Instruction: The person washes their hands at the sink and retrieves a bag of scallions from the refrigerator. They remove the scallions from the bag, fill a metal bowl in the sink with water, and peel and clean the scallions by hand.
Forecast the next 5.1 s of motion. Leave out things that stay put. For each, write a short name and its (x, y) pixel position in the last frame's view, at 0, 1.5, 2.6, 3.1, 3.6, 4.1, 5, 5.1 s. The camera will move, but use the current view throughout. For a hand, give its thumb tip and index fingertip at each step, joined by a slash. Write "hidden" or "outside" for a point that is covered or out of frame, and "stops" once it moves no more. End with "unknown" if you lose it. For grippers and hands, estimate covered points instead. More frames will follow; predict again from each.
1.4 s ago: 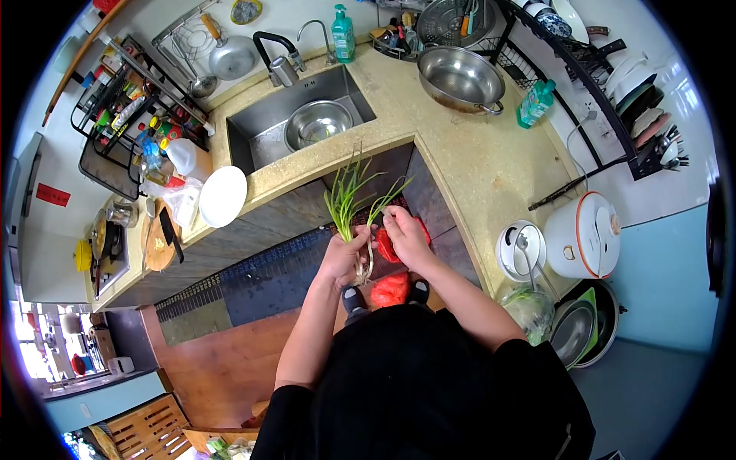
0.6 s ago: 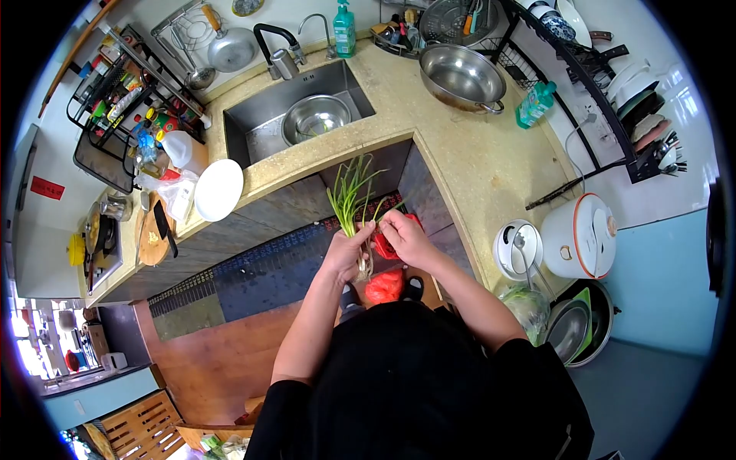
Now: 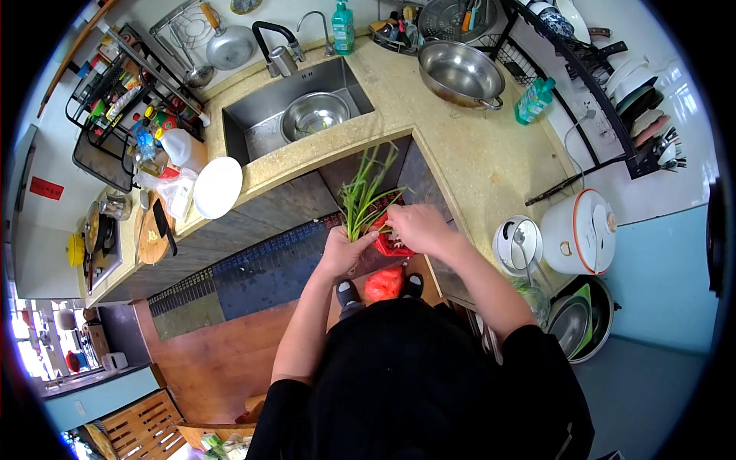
bunch of scallions: (355, 219) (314, 228) (313, 224) (299, 230) (327, 235) (322, 244) (337, 242) (337, 241)
single scallion: (374, 220) (337, 226) (340, 220) (326, 234) (350, 241) (346, 253) (355, 250) (356, 250)
left hand: (375, 232)/(375, 231) (329, 217)/(334, 214) (333, 219)/(337, 216) (324, 230)/(328, 228) (349, 241)/(352, 240) (339, 248)/(346, 252) (355, 255)/(354, 264) (356, 254)/(355, 262)
right hand: (390, 222)/(400, 221) (424, 214)/(416, 219) (390, 213)/(389, 198) (386, 235)/(390, 235) (411, 220)/(414, 226) (416, 212)/(419, 213) (381, 232)/(377, 227) (383, 232)/(379, 228)

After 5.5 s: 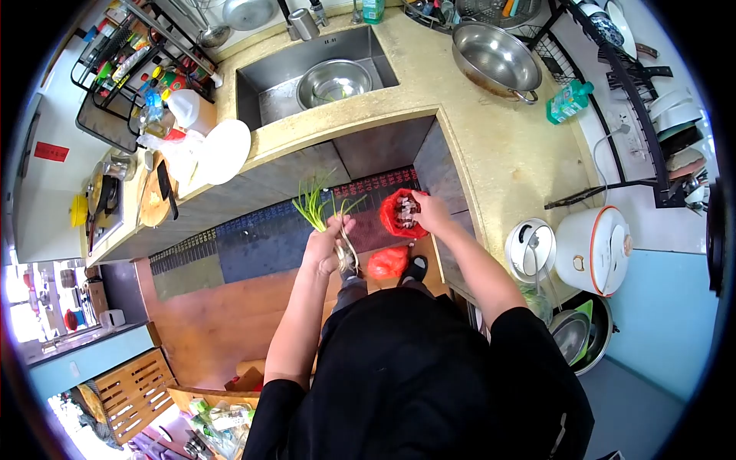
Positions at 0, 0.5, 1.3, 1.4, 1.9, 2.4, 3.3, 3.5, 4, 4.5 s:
bunch of scallions: (317, 222) (312, 218) (311, 217) (308, 216) (316, 209) (293, 232) (307, 210) (305, 218) (290, 222) (332, 206)
single scallion: (342, 223) (341, 218) (346, 215) (345, 214) (351, 212) (355, 82) (326, 91) stops
single scallion: hidden hidden hidden hidden hidden hidden (338, 196) (375, 180) (379, 175) (356, 196)
left hand: (338, 217)/(342, 216) (331, 210)/(334, 206) (338, 210)/(338, 205) (336, 209)/(336, 204) (341, 206)/(343, 202) (303, 230)/(315, 232) (324, 206)/(341, 209) (320, 209)/(333, 214) (314, 214)/(316, 219) (358, 206)/(364, 207)
right hand: (414, 204)/(414, 207) (368, 249)/(364, 256) (400, 236)/(399, 237) (409, 229)/(408, 228) (360, 227)/(363, 226) (350, 94)/(359, 95) (352, 211)/(351, 216) (375, 199)/(373, 203) (388, 195)/(389, 197) (368, 213)/(367, 218)

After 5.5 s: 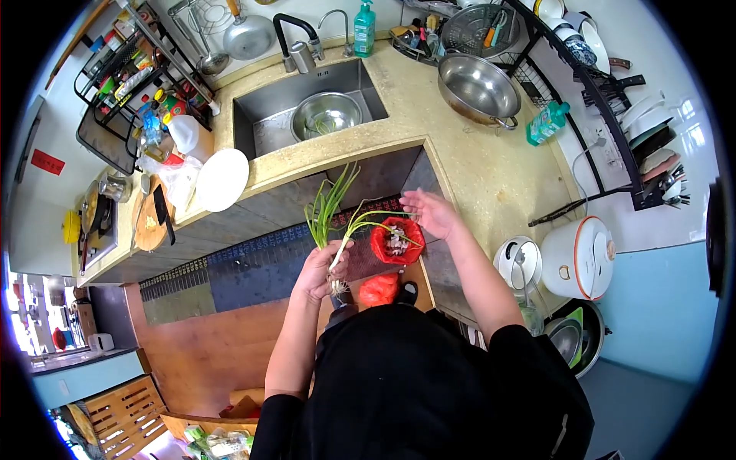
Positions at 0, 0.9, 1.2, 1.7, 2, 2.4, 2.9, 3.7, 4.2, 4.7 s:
bunch of scallions: (321, 233) (335, 230) (336, 229) (344, 231) (332, 229) (330, 227) (323, 226) (335, 228) (332, 228) (314, 232)
single scallion: (348, 232) (358, 231) (360, 229) (366, 232) (352, 232) (351, 229) (343, 224) (355, 228) (349, 229) (335, 230)
left hand: (338, 244)/(349, 245) (351, 236)/(357, 241) (354, 235)/(361, 239) (363, 237)/(365, 240) (351, 233)/(355, 236) (353, 228)/(355, 231) (347, 226)/(347, 230) (358, 234)/(360, 237) (355, 231)/(356, 235) (339, 228)/(341, 235)
right hand: (414, 194)/(403, 197) (394, 229)/(393, 235) (385, 246)/(384, 237) (371, 231)/(374, 236) (376, 227)/(375, 231) (383, 237)/(385, 241) (407, 252)/(406, 254) (370, 235)/(370, 238) (379, 231)/(375, 236) (385, 239)/(381, 237)

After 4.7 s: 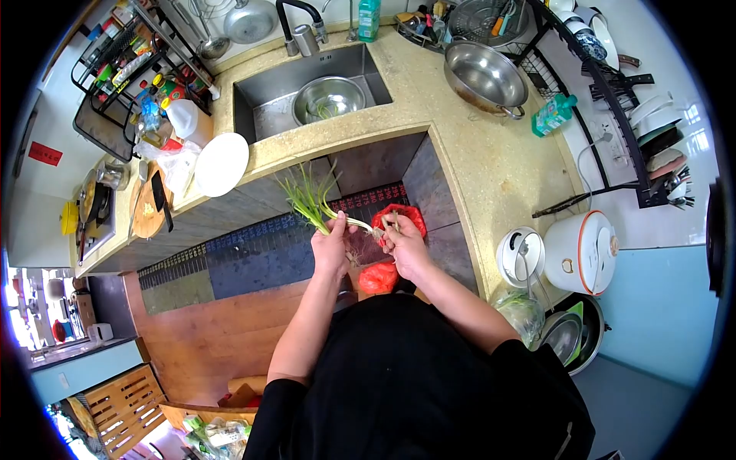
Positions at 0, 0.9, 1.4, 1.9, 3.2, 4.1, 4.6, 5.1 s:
bunch of scallions: (315, 217) (328, 223) (320, 226) (317, 231) (320, 234) (319, 231) (321, 228) (312, 226)
single scallion: (337, 215) (347, 222) (344, 227) (344, 236) (349, 242) (351, 238) (352, 235) (346, 231)
left hand: (341, 213)/(344, 220) (352, 220)/(354, 229) (344, 235)/(349, 239) (343, 244)/(345, 248) (344, 248)/(348, 253) (344, 246)/(348, 250) (346, 243)/(349, 248) (337, 240)/(341, 243)
right hand: (389, 225)/(384, 224) (377, 243)/(374, 246) (418, 222)/(422, 215) (400, 202)/(403, 200) (374, 241)/(373, 237) (392, 208)/(387, 214) (384, 228)/(384, 223) (403, 213)/(400, 219)

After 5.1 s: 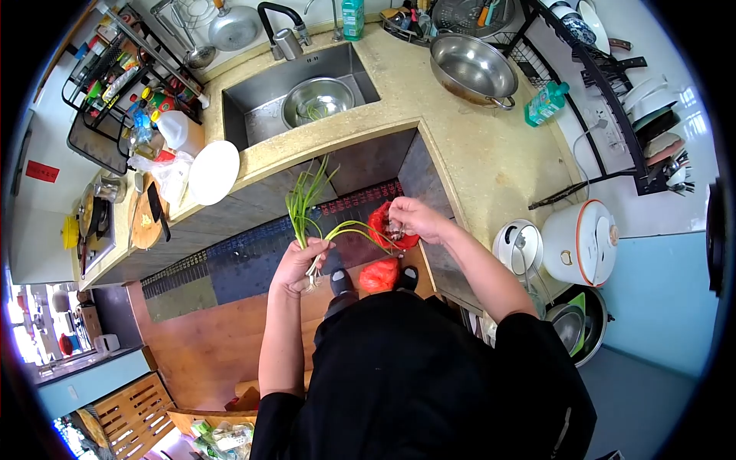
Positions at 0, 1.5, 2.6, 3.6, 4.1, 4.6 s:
bunch of scallions: (300, 230) (308, 231) (312, 224) (273, 259) (293, 238) (299, 220)
single scallion: (335, 233) (338, 230) (334, 217) (294, 106) hidden hidden
left hand: (326, 243)/(330, 246) (333, 238)/(338, 242) (334, 226)/(341, 223) (280, 265)/(291, 272) (297, 241)/(309, 240) (309, 228)/(317, 226)
right hand: (392, 212)/(390, 218) (401, 222)/(400, 224) (342, 235)/(339, 240) (309, 93)/(317, 96) (358, 219)/(359, 215) (320, 243)/(322, 243)

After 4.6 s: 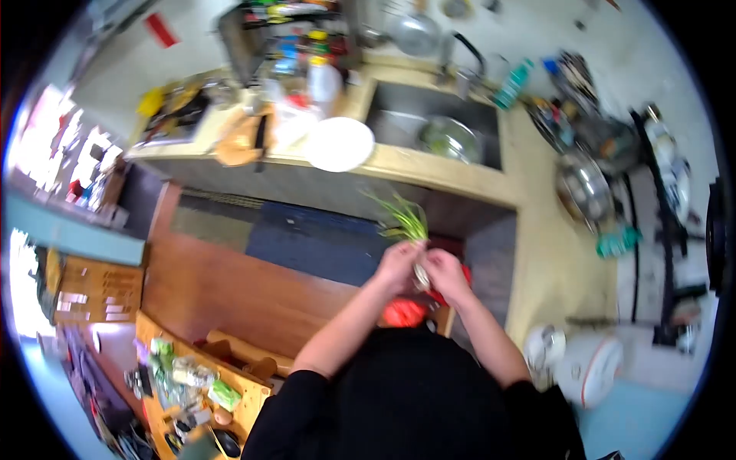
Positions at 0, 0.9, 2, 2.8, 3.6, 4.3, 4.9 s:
bunch of scallions: (415, 232) (372, 253) (431, 232) (393, 224) (409, 225) (424, 235) (427, 241)
single scallion: hidden (486, 241) (452, 248) (420, 231) (438, 234) (452, 238) (458, 261)
left hand: (420, 243)/(427, 246) (386, 248)/(385, 250) (452, 246)/(452, 249) (416, 222)/(420, 226) (437, 230)/(440, 233) (452, 250)/(452, 248) (446, 269)/(444, 266)
right hand: (423, 261)/(422, 262) (477, 253)/(476, 256) (458, 254)/(453, 253) (478, 296)/(473, 298) (454, 273)/(451, 272) (449, 278)/(443, 278) (503, 266)/(505, 258)

